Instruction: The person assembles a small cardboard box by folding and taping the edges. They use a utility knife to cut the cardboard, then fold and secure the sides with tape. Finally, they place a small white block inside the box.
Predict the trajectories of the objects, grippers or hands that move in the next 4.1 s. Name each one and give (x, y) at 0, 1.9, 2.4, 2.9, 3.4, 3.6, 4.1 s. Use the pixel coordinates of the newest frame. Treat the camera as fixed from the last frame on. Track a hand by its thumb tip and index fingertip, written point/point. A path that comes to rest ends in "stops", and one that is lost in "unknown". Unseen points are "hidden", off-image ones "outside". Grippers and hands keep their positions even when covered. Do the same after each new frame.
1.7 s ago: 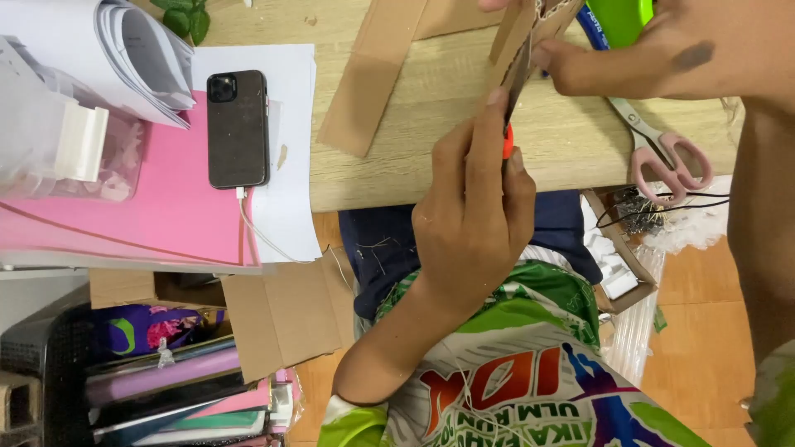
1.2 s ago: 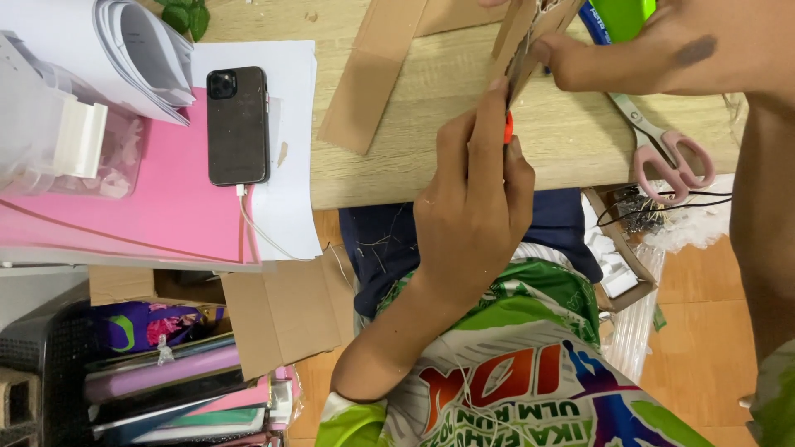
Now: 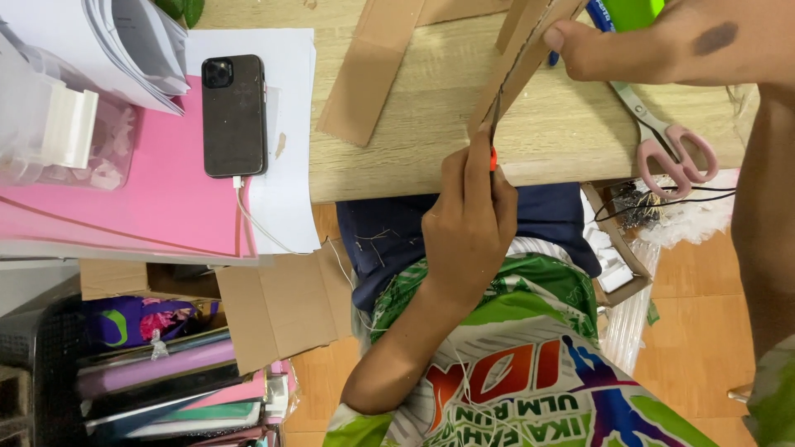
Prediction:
red and black utility knife: (492, 159) (476, 154) (470, 154) (384, 107) (362, 95) stops
creased brown cardboard panel: (519, 52) hidden hidden (614, 11) (601, 100) (524, 152) (510, 253)
left hand: (492, 169)/(488, 134) (478, 192)/(469, 155) (473, 208)/(462, 161) (369, 122)/(364, 91) (398, 106)/(422, 66) (440, 147)/(421, 144) (499, 226)/(513, 211)

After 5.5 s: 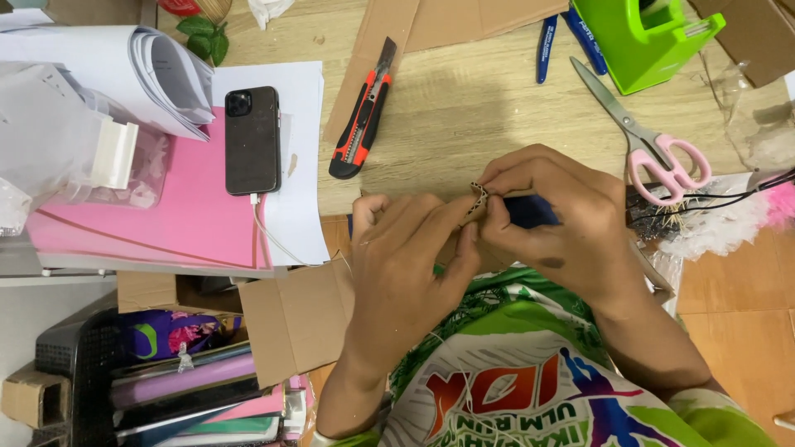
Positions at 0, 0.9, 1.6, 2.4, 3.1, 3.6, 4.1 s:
creased brown cardboard panel: (466, 242) (485, 198) (492, 195) (489, 196) (495, 192) (481, 179) (477, 179)
thin torn cardboard strip: hidden hidden hidden hidden (458, 99) (466, 93) (488, 95)
left hand: (467, 219)/(477, 211) (451, 133)/(436, 105) (451, 152)/(443, 124) (440, 147)/(432, 131) (466, 140)/(441, 104) (445, 109)/(452, 89) (449, 111)/(457, 82)
right hand: (494, 192)/(498, 191) (464, 109)/(463, 100) (476, 109)/(485, 108) (468, 96)/(475, 92) (490, 123)/(491, 119) (492, 118)/(458, 67) (488, 113)/(485, 98)

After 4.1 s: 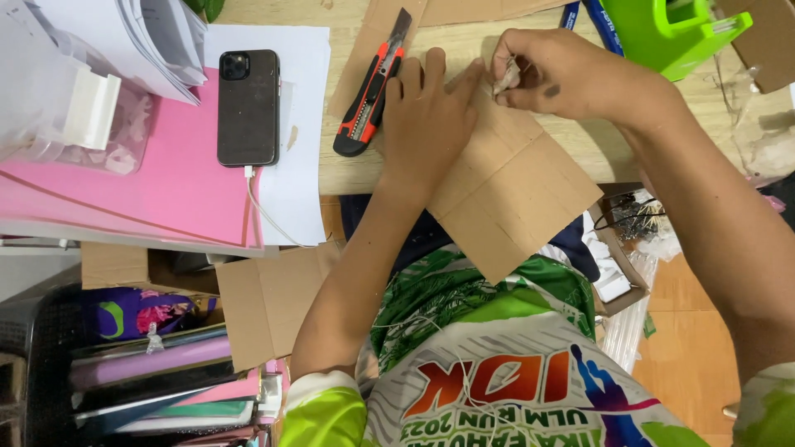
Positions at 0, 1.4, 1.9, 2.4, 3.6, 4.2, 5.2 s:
creased brown cardboard panel: (487, 168) (479, 166) (480, 167) (477, 166) (470, 161) (471, 131) (465, 126)
thin torn cardboard strip: (507, 79) (520, 100) (525, 112) (516, 111) (524, 159) (541, 127) (554, 142)
left hand: (463, 94)/(475, 64) (484, 92)/(489, 70) (489, 93)/(494, 70) (489, 98)/(493, 71) (484, 97)/(495, 71) (511, 97)/(510, 67) (514, 99)/(515, 66)
right hand: (504, 99)/(504, 83) (525, 118)/(521, 103) (545, 120)/(525, 113) (535, 131)/(537, 123) (547, 174)/(554, 155) (572, 109)/(531, 113) (590, 124)/(536, 114)

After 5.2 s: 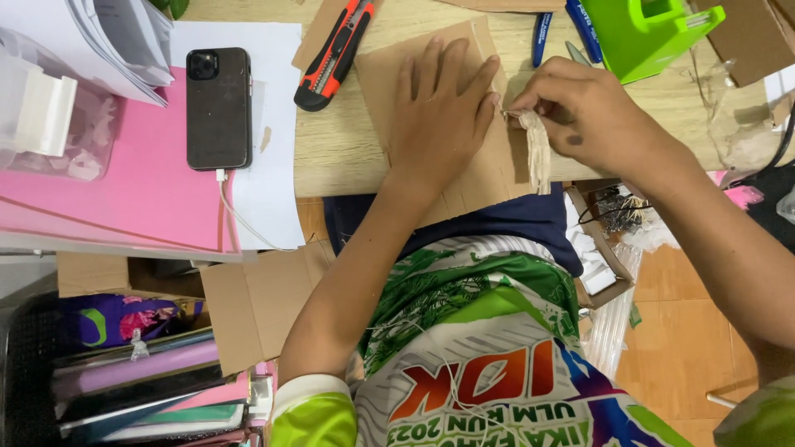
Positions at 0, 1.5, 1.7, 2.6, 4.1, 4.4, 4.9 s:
creased brown cardboard panel: (445, 124) (447, 96) (445, 98) (442, 97) (440, 109) (437, 105) (442, 90)
thin torn cardboard strip: (534, 139) (534, 65) (532, 64) (522, 78) (511, 96) stops
left hand: (493, 96)/(494, 61) (467, 129)/(459, 134) (460, 93)/(459, 95) (470, 109)/(455, 93) (473, 109)/(451, 94) (474, 111)/(450, 95) (478, 93)/(452, 77)
right hand: (570, 120)/(516, 111) (554, 140)/(494, 136) (506, 129)/(500, 131) (505, 152)/(487, 148) (521, 156)/(483, 156) (500, 158)/(487, 159) (488, 171)/(479, 169)

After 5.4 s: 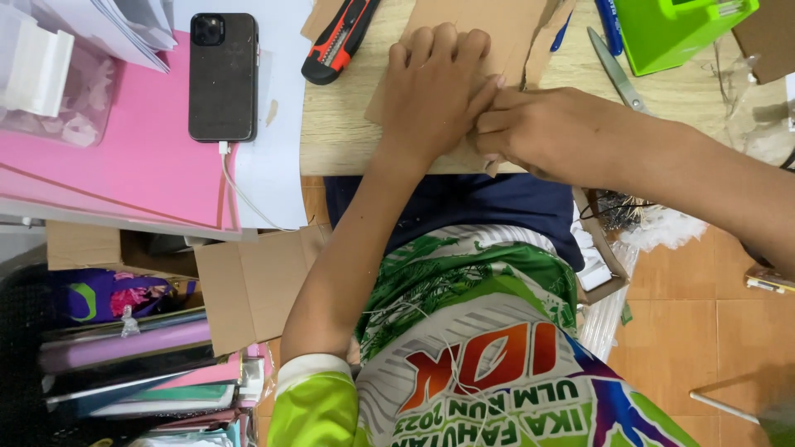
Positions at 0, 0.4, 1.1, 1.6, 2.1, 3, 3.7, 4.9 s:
thin torn cardboard strip: (534, 72) (533, 72) (531, 77) (536, 76) (535, 77) (575, 82) (574, 54) (574, 54)
left hand: (496, 77)/(473, 57) (498, 104)/(476, 50) (506, 109)/(481, 47) (511, 114)/(483, 53) (493, 103)/(485, 53) (498, 103)/(486, 47) (480, 108)/(467, 54) (493, 101)/(464, 50)
right hand: (518, 149)/(501, 159) (508, 151)/(495, 158) (522, 154)/(500, 155) (521, 179)/(512, 165) (527, 147)/(503, 137) (570, 143)/(561, 136) (608, 111)/(602, 95) (519, 128)/(517, 126)

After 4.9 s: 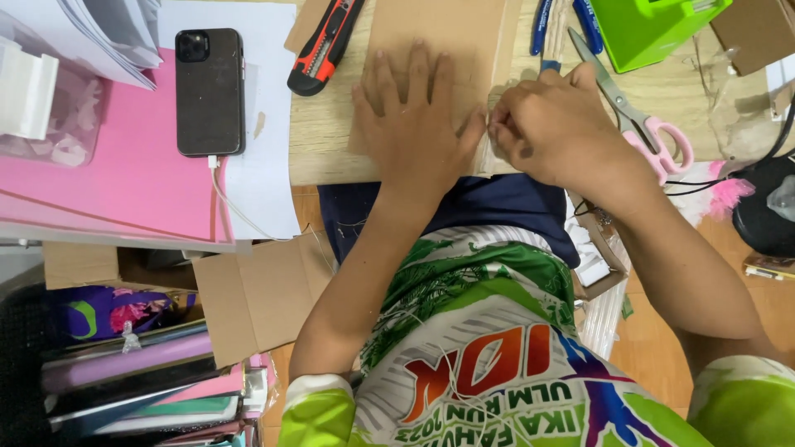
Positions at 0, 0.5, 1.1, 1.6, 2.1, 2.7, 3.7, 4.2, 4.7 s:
small pale cardboard scrap: (486, 151) (488, 153) (487, 150) (484, 151) (491, 150) (493, 160) (484, 169) (492, 166) (575, 214)
left hand: (477, 106)/(445, 57) (482, 104)/(448, 59) (484, 99)/(446, 57) (486, 94)/(444, 57) (490, 93)/(446, 52) (489, 97)/(446, 52) (487, 96)/(447, 50) (487, 96)/(447, 51) (492, 104)/(450, 56)
right hand: (504, 131)/(503, 129) (495, 140)/(502, 130) (490, 153)/(496, 130) (496, 135)/(509, 132) (498, 150)/(499, 141) (501, 162)/(495, 148) (487, 170)/(488, 162) (495, 169)/(495, 169) (571, 223)/(564, 208)

